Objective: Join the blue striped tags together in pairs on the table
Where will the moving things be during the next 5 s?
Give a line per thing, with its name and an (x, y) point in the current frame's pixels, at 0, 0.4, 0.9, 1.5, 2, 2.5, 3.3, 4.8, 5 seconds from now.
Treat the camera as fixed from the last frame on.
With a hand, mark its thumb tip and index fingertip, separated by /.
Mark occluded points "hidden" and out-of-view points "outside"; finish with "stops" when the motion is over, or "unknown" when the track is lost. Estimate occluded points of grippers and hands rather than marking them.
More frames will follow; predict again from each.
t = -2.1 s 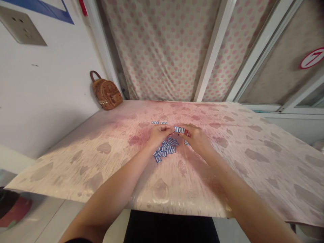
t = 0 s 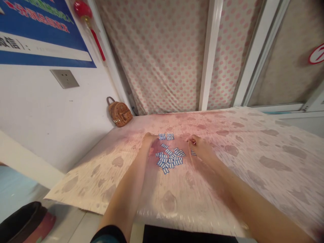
blue striped tag: (165, 146) (165, 146) (165, 146) (175, 149) (180, 146) (184, 140) (201, 129) (185, 137) (183, 140)
right hand: (190, 142)/(188, 142) (190, 143)/(188, 143) (192, 141)/(190, 141) (194, 140)/(191, 140) (185, 148)/(183, 149) (184, 141)/(188, 143) (203, 128)/(206, 130) (188, 137)/(190, 141) (186, 139)/(189, 143)

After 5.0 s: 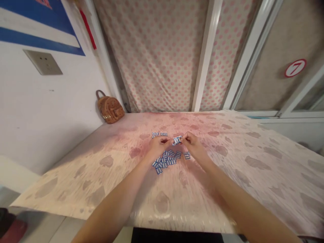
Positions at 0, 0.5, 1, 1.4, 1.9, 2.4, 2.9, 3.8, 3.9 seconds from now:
left hand: (174, 141)/(173, 144) (174, 138)/(174, 143) (174, 140)/(175, 144) (176, 141)/(175, 144) (174, 139)/(174, 144) (174, 139)/(174, 142) (166, 139)/(167, 139) (164, 151)/(161, 150) (165, 148)/(163, 147)

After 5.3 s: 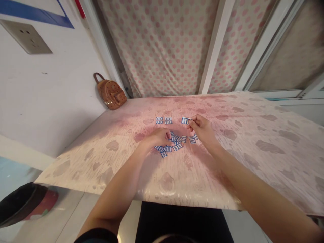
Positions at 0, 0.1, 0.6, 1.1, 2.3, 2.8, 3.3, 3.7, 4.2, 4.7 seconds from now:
blue striped tag: (185, 121) (185, 121) (185, 121) (186, 120) (193, 116) (184, 123) stops
left hand: (173, 145)/(171, 141) (175, 147)/(173, 143) (169, 140)/(169, 138) (170, 143)/(170, 138) (179, 128)/(176, 127) (182, 124)/(179, 125) (182, 125)/(178, 127) (182, 124)/(177, 123) (181, 123)/(181, 125) (179, 126)/(180, 127)
right hand: (189, 121)/(190, 124) (189, 121)/(190, 124) (189, 121)/(190, 124) (189, 119)/(191, 123) (196, 116)/(197, 120) (186, 122)/(187, 125) (184, 124)/(184, 126) (185, 121)/(184, 127) (185, 124)/(186, 128) (186, 125)/(186, 127)

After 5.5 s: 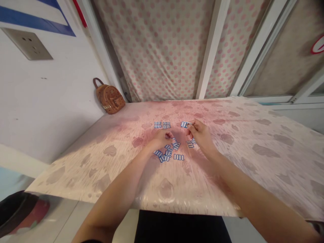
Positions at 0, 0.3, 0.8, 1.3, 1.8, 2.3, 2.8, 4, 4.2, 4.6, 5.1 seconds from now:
blue striped tag: (185, 125) (183, 126) (181, 128) (180, 129) (179, 128) (179, 128) (179, 129) (180, 127) stops
left hand: (175, 141)/(173, 140) (178, 130)/(172, 131) (179, 128)/(173, 132) (179, 129)/(174, 133) (178, 127)/(175, 129) (178, 127)/(175, 129) (178, 128)/(175, 130) (178, 125)/(175, 128) (178, 126)/(176, 129) (179, 126)/(175, 126) (176, 125)/(175, 126)
right hand: (187, 124)/(189, 128) (186, 127)/(186, 129) (181, 129)/(182, 131) (180, 129)/(181, 131) (180, 128)/(181, 130) (180, 133)/(177, 126) (182, 129)/(182, 132) (184, 127)/(184, 130) (184, 127)/(184, 130) (183, 127)/(183, 131) (178, 132)/(177, 121)

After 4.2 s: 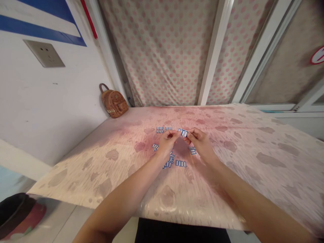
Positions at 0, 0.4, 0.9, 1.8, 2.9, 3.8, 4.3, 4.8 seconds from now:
right hand: (186, 133)/(186, 136) (185, 133)/(185, 137) (181, 138)/(180, 127) (184, 136)/(182, 130) (183, 137)/(183, 142) (183, 138)/(181, 130) (184, 134)/(184, 139) (184, 133)/(185, 140)

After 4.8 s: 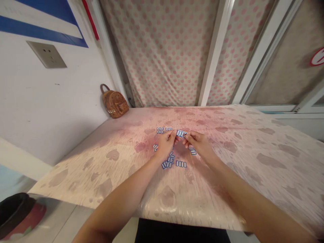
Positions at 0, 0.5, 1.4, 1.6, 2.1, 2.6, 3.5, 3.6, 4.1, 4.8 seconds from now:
blue striped tag: (181, 134) (182, 134) (158, 125) (159, 130) (160, 136) stops
blue striped tag: hidden hidden (163, 140) (163, 140) (163, 140) (163, 140) (164, 139) (163, 140) (174, 139) (182, 134)
left hand: (177, 129)/(179, 138) (178, 131)/(179, 134) (155, 125)/(155, 125) (154, 130)/(155, 131) (156, 134)/(155, 135) (157, 134)/(156, 136) (162, 141)/(158, 140) (161, 141)/(158, 140) (173, 140)/(170, 142) (159, 141)/(162, 141)
right hand: (184, 134)/(185, 141) (184, 134)/(185, 141) (186, 135)/(186, 129) (188, 135)/(186, 130) (187, 136)/(186, 132) (187, 136)/(185, 132) (187, 136)/(184, 133) (187, 136)/(184, 133) (180, 141)/(179, 141) (184, 137)/(186, 140)

